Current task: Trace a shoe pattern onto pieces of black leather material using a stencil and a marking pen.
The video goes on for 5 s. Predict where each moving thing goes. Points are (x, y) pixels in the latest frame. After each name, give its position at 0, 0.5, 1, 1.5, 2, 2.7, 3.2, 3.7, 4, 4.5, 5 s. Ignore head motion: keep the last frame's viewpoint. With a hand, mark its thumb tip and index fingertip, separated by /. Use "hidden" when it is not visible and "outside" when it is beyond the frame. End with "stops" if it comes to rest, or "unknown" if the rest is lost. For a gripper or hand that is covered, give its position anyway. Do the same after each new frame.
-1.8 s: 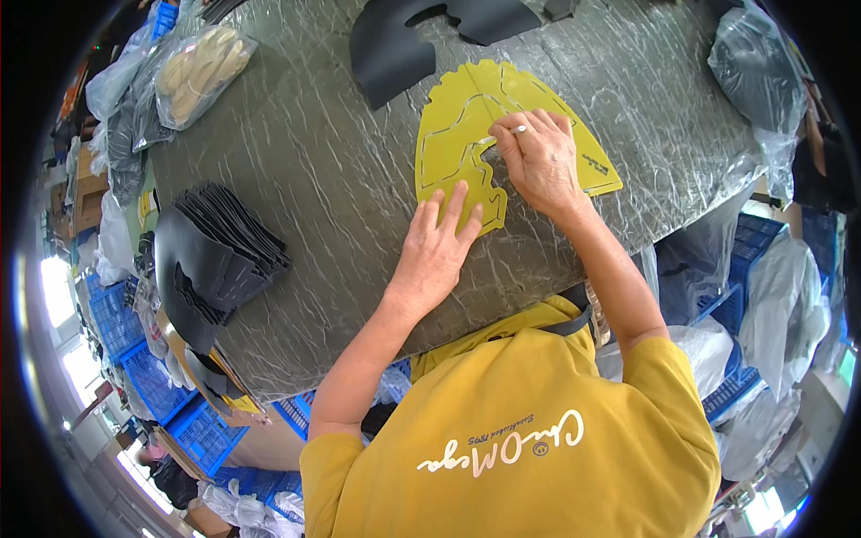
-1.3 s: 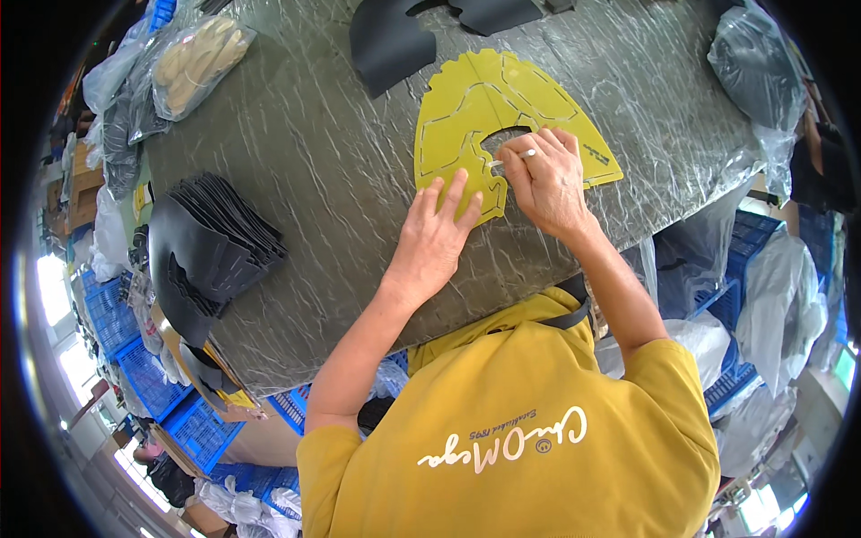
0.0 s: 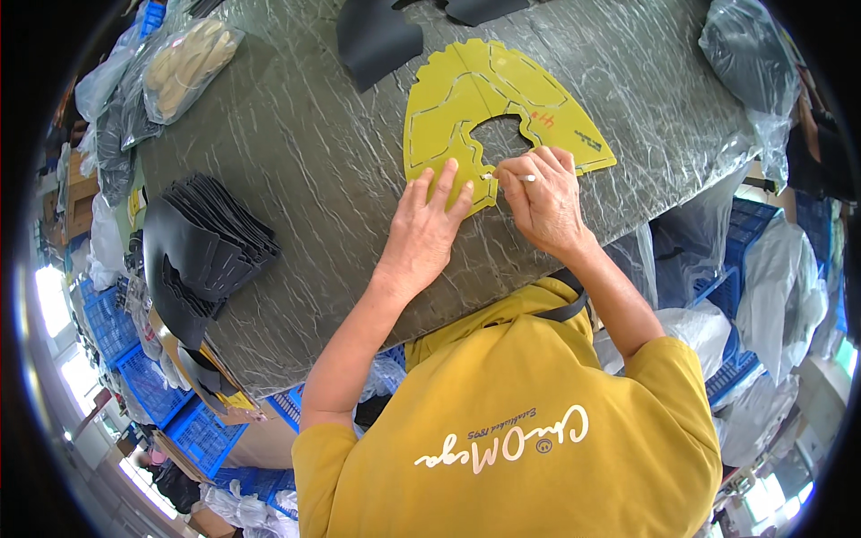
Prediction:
white marking pen: (511, 176) (522, 188) (521, 200) (477, 208) (484, 204) (512, 195) (565, 106) (566, 105) (570, 109) (457, 107) (429, 122)
left hand: (441, 217)/(465, 182) (444, 215)/(465, 182) (445, 214)/(465, 181) (420, 203)/(458, 178) (428, 204)/(460, 179) (436, 204)/(463, 180) (451, 197)/(465, 179) (489, 166)/(504, 134) (495, 169)/(524, 141) (502, 176)/(520, 143) (507, 166)/(515, 135)
right hand: (503, 173)/(504, 174) (515, 183)/(516, 185) (512, 196)/(516, 199) (469, 212)/(466, 209) (476, 207)/(477, 203) (506, 194)/(507, 194) (551, 147)/(556, 124) (542, 172)/(552, 118) (543, 176)/(556, 119) (451, 108)/(448, 109) (421, 121)/(426, 123)

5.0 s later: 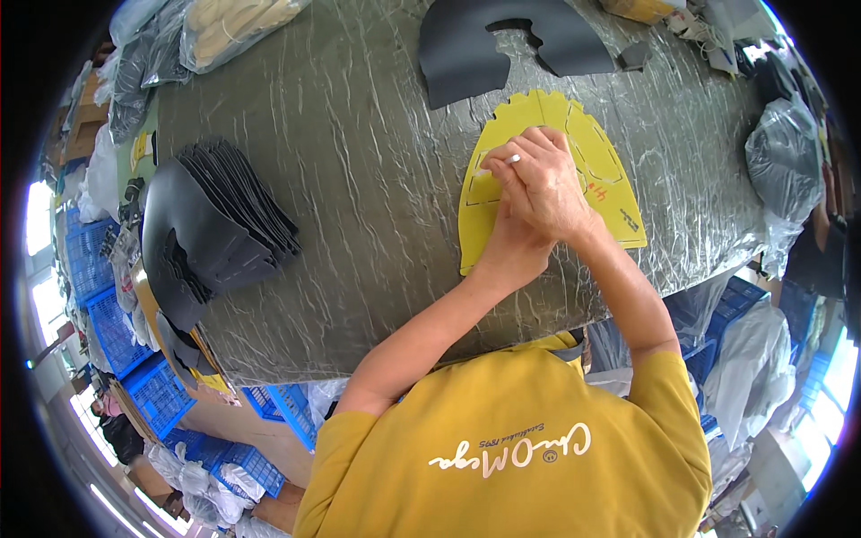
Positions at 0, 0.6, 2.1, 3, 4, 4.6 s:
white marking pen: (499, 165) (513, 144) (564, 123) (583, 136) (601, 174) (597, 178)
left hand: (550, 222)/(565, 194) (545, 229)/(567, 206) (535, 228)/(570, 204) (531, 224)/(571, 204) stops
right hand: (492, 162)/(494, 165) (506, 143)/(506, 145) (562, 117)/(557, 122) (580, 130)/(573, 134) (598, 166)/(595, 169) (592, 172)/(590, 173)

